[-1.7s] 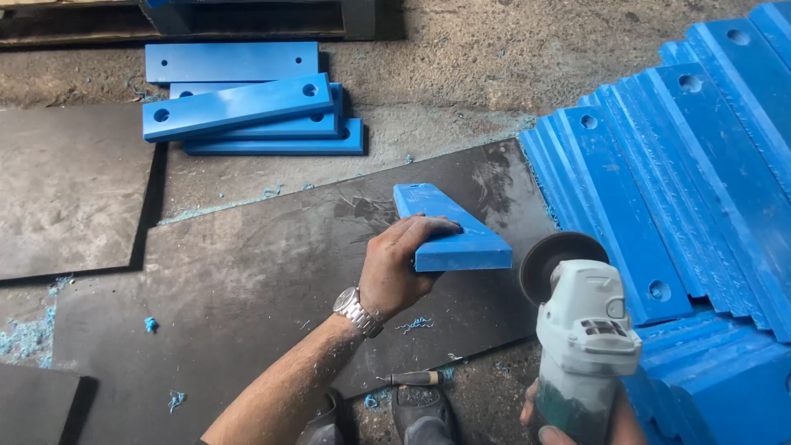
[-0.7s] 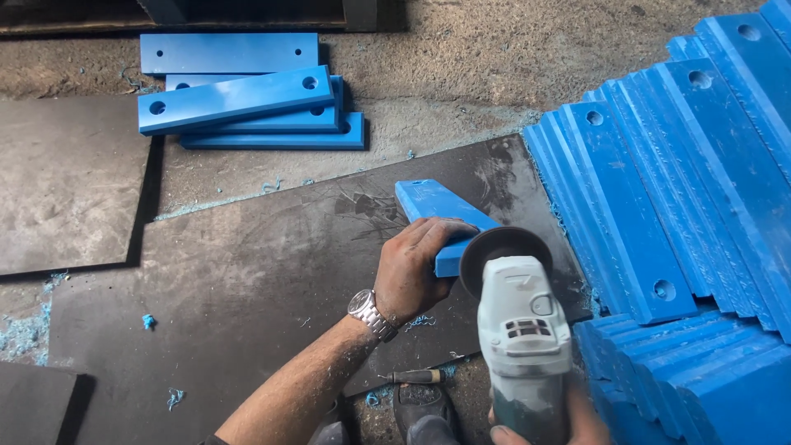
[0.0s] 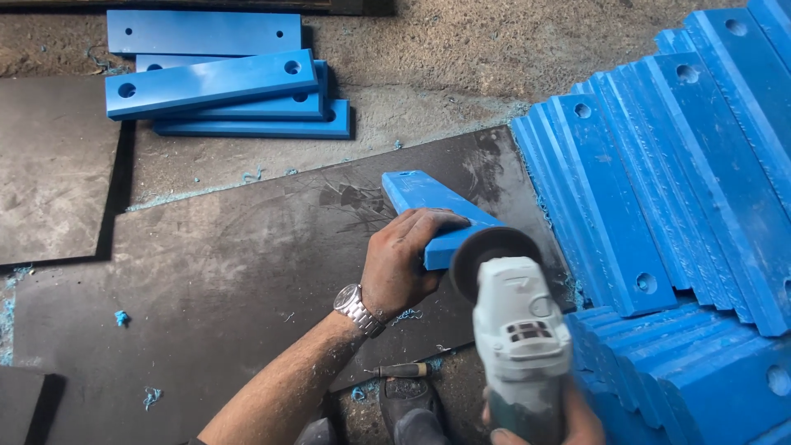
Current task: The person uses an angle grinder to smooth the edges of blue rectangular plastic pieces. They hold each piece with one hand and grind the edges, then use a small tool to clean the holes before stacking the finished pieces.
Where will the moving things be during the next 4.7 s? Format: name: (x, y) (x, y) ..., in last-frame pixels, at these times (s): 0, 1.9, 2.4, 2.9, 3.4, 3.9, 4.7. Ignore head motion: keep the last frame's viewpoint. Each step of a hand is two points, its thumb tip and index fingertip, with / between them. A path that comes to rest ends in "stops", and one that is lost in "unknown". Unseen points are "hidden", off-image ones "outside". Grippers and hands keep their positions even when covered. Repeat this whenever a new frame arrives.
blue plastic bar with two holes: (433, 205) (442, 226) (433, 216) (364, 264) (370, 270) (346, 295) (342, 293)
white and green angle grinder: (522, 340) hidden hidden (594, 368) (548, 348) (521, 340) (495, 304)
left hand: (454, 262)/(457, 223) (463, 287)/(477, 255) (418, 239)/(422, 201) (416, 275)/(422, 251) (410, 289)/(418, 264) (339, 311)/(331, 292) (337, 304)/(330, 288)

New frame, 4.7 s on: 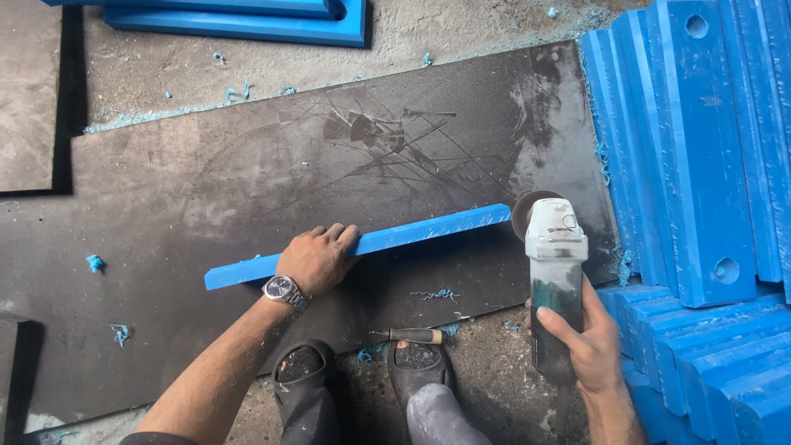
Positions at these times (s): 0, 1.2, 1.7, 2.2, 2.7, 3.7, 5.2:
blue plastic bar with two holes: (362, 244) (365, 243) (365, 243) (362, 243) (360, 241) (423, 226) (410, 224)
white and green angle grinder: (555, 282) (533, 278) (536, 273) (523, 279) (486, 286) (488, 282) (369, 309)
left hand: (356, 257)/(347, 238) (354, 256)/(349, 235) (354, 258)/(350, 234) (352, 257)/(345, 238) (328, 259)/(323, 241) (312, 273)/(319, 245) (292, 284)/(294, 254)
right hand: (540, 312)/(552, 268) (517, 309)/(543, 261) (521, 299)/(537, 257) (508, 308)/(526, 263) (474, 321)/(491, 273) (472, 313)/(487, 268) (366, 351)/(383, 282)

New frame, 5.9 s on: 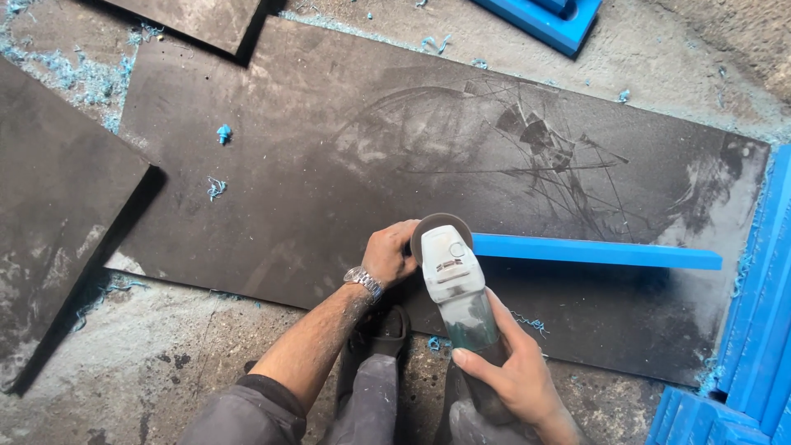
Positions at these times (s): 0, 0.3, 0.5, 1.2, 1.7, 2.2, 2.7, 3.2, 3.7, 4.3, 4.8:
blue plastic bar with two holes: (562, 251) (563, 250) (559, 251) (582, 260) (574, 257) (579, 259) (580, 260) (581, 258) (535, 248) (533, 247) (636, 203)
white and green angle grinder: (463, 309) (533, 318) (498, 322) (671, 342) (535, 331) (605, 348) (536, 352) (567, 348) (556, 347) (732, 346) (692, 392)
left hand: (418, 249)/(428, 225) (414, 252)/(431, 225) (417, 254)/(429, 225) (435, 261)/(442, 231) (420, 254)/(425, 243) (429, 262)/(436, 242) (426, 260)/(439, 238) (429, 268)/(441, 237) (386, 265)/(411, 234) (386, 264)/(411, 230) (498, 206)/(506, 160)
right hand: (458, 355)/(477, 289) (522, 361)/(540, 308) (495, 367)/(509, 306) (663, 358)/(662, 333) (537, 378)/(547, 317) (607, 384)/(607, 337) (546, 403)/(544, 337) (571, 391)/(576, 337) (560, 390)/(560, 330) (734, 360)/(720, 335) (668, 422)/(650, 381)

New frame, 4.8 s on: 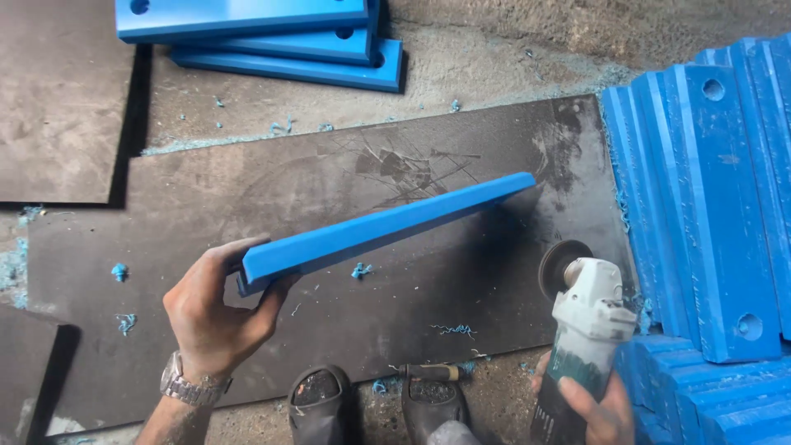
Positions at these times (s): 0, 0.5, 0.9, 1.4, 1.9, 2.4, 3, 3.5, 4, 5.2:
blue plastic bar with two holes: (398, 224) (419, 262) (403, 261) (393, 264) (393, 262) (388, 260) (390, 258) (406, 253) (411, 264) (321, 286)
white and green angle grinder: (583, 349) (640, 372) (607, 373) (587, 361) (591, 362) (549, 362) (550, 355) (578, 368) (608, 370) (600, 361)
left hand: (286, 274)/(260, 240) (426, 309)/(449, 270) (391, 313)/(419, 276) (396, 320)/(419, 284) (399, 320)/(421, 283) (397, 321)/(425, 284) (410, 320)/(433, 277) (428, 322)/(453, 276) (420, 321)/(447, 286) (309, 356)/(264, 296)
right hand: (569, 388)/(556, 353) (585, 444)/(611, 347) outside/(587, 360) outside/(573, 356) outside/(583, 353) outside/(542, 363) outside/(550, 357) outside/(568, 366) outside/(590, 368) outside/(581, 367)

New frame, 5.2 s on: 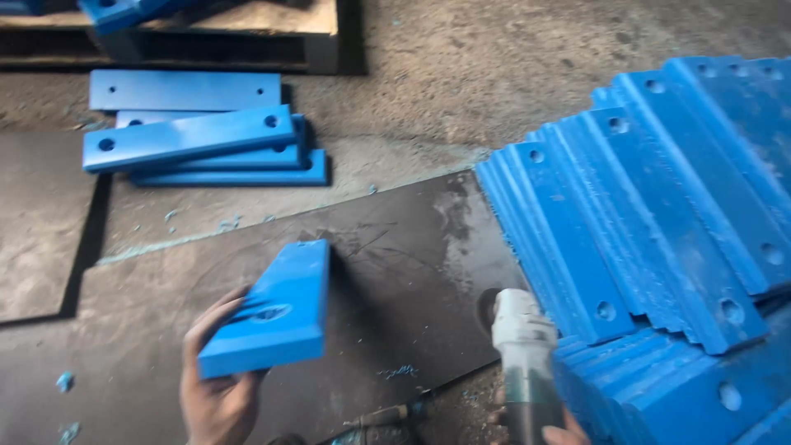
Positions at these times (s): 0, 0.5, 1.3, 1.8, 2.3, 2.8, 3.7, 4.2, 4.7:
blue plastic bar with two holes: (282, 297) (296, 321) (309, 342) (309, 331) (309, 337) (275, 369) (278, 372) (276, 373) (331, 324)
white and green angle grinder: (525, 361) (473, 339) (470, 317) stops
small hand deburring tool: (384, 415) (384, 415) (384, 415) (384, 415) (373, 403) (357, 329) (369, 320) (375, 316) (353, 358)
right hand: (548, 431)/(517, 375) (467, 388)/(493, 334) (468, 361)/(475, 324) (466, 357)/(481, 322) (382, 426)/(384, 405) (382, 341)/(383, 328) (375, 362)/(382, 354) (397, 326)/(407, 318) (368, 375)/(370, 364)

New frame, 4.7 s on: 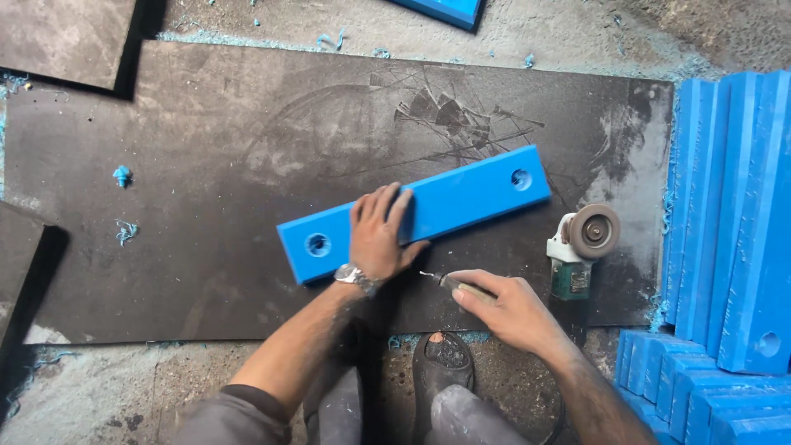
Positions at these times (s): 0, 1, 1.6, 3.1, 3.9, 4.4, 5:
blue plastic bar with two holes: (415, 213) (428, 190) (425, 191) (456, 194) (437, 250) (372, 41) outside
small hand deburring tool: (467, 289) (344, 227) (333, 259) (444, 300) (452, 328) (457, 350) hidden
left hand: (417, 248)/(403, 190) (366, 275)/(334, 213) (369, 272)/(334, 213) (393, 269)/(394, 208) (361, 352)/(369, 274) (321, 320)/(291, 282) (398, 320)/(395, 304)
right hand: (457, 294)/(455, 277) (375, 231)/(377, 222) (367, 265)/(376, 262) (435, 296)/(444, 283) (465, 261)/(434, 258) (401, 52)/(381, 36) (457, 315)/(439, 300)

